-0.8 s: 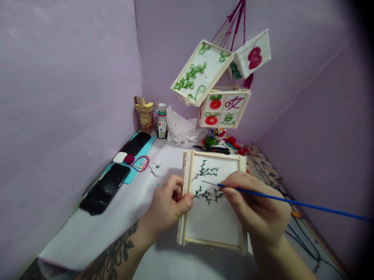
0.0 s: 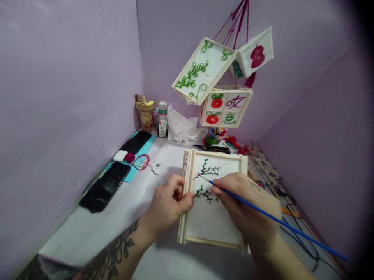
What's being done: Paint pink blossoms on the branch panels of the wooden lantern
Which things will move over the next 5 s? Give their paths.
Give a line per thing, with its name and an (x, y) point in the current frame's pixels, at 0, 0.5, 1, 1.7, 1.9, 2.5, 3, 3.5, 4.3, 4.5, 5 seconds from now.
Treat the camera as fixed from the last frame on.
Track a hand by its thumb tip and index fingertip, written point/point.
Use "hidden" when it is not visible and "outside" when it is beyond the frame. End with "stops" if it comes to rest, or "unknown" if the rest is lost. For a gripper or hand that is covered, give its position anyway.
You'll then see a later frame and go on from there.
blue paintbrush: (275, 219) (275, 219) (273, 217) (272, 218) (270, 216) (268, 215) (267, 213) (279, 212) (269, 211) (265, 208) (268, 211)

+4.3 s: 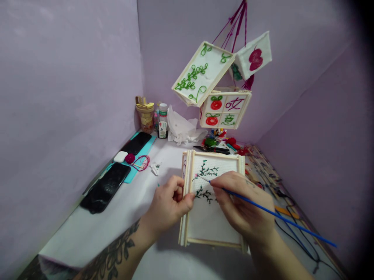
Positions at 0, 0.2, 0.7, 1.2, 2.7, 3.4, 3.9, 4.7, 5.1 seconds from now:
blue paintbrush: (268, 211) (263, 208) (267, 211) hidden (272, 183) (347, 215) (287, 214) (268, 225) (269, 224)
left hand: (191, 194)/(186, 191) (191, 195)/(186, 192) (191, 194)/(186, 191) (189, 191)/(184, 190) (186, 187)/(177, 182) (190, 191)/(184, 189) stops

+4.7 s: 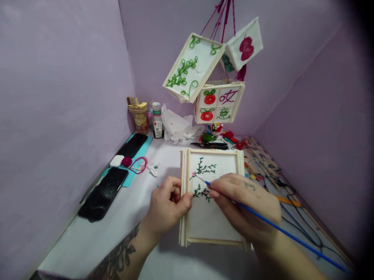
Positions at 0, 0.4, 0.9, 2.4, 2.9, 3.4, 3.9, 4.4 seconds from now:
blue paintbrush: (269, 222) (270, 221) (266, 217) (265, 215) (265, 213) (265, 212) (290, 202) (282, 207)
right hand: (214, 189)/(208, 191) (213, 189)/(208, 192) (213, 189)/(207, 192) (212, 188)/(207, 192) (214, 190)/(207, 193) (213, 188)/(208, 192) (226, 183)/(222, 179) (215, 189)/(213, 192)

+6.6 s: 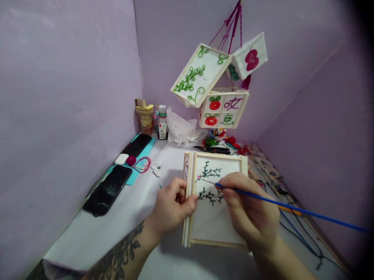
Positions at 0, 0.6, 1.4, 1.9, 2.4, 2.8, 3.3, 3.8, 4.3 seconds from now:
wooden lantern with painted branches: (217, 201) (216, 201) (216, 201) (216, 201) (212, 195) (211, 191) (212, 192) (205, 191) (206, 192)
blue paintbrush: (283, 205) (270, 205) (273, 205) (271, 204) outside (267, 240) (305, 211) (281, 182) (277, 181)
left hand: (194, 196)/(188, 193) (194, 197)/(188, 194) (194, 196)/(188, 193) (194, 196)/(188, 194) (189, 187)/(181, 186) (189, 184)/(181, 182) (193, 196)/(183, 182) (191, 194)/(177, 179) (191, 195)/(178, 181)
right hand: (224, 191)/(219, 189) (220, 190)/(214, 188) (221, 190)/(216, 190) (224, 191)/(217, 190) (353, 213)/(356, 208) (252, 229)/(263, 209) (295, 198)/(290, 186) (267, 179)/(264, 180) (265, 181)/(260, 182)

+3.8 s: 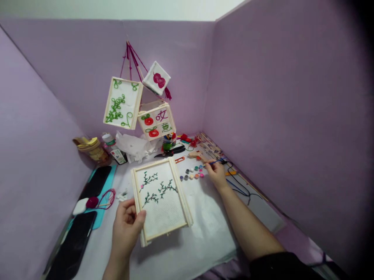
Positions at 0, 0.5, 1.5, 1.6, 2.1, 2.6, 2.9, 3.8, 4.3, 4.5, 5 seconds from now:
blue paintbrush: (215, 162) (214, 161) (240, 162) (245, 165) (179, 187) (166, 208) stops
left hand: (146, 211)/(135, 202) (145, 211)/(134, 204) (146, 213)/(136, 206) (146, 213)/(137, 206) (147, 216)/(140, 209) stops
right hand: (207, 164)/(207, 165) (207, 165)/(206, 166) (231, 160)/(228, 162) (236, 161)/(232, 161) (159, 189)/(158, 191) (153, 203)/(144, 208) stops

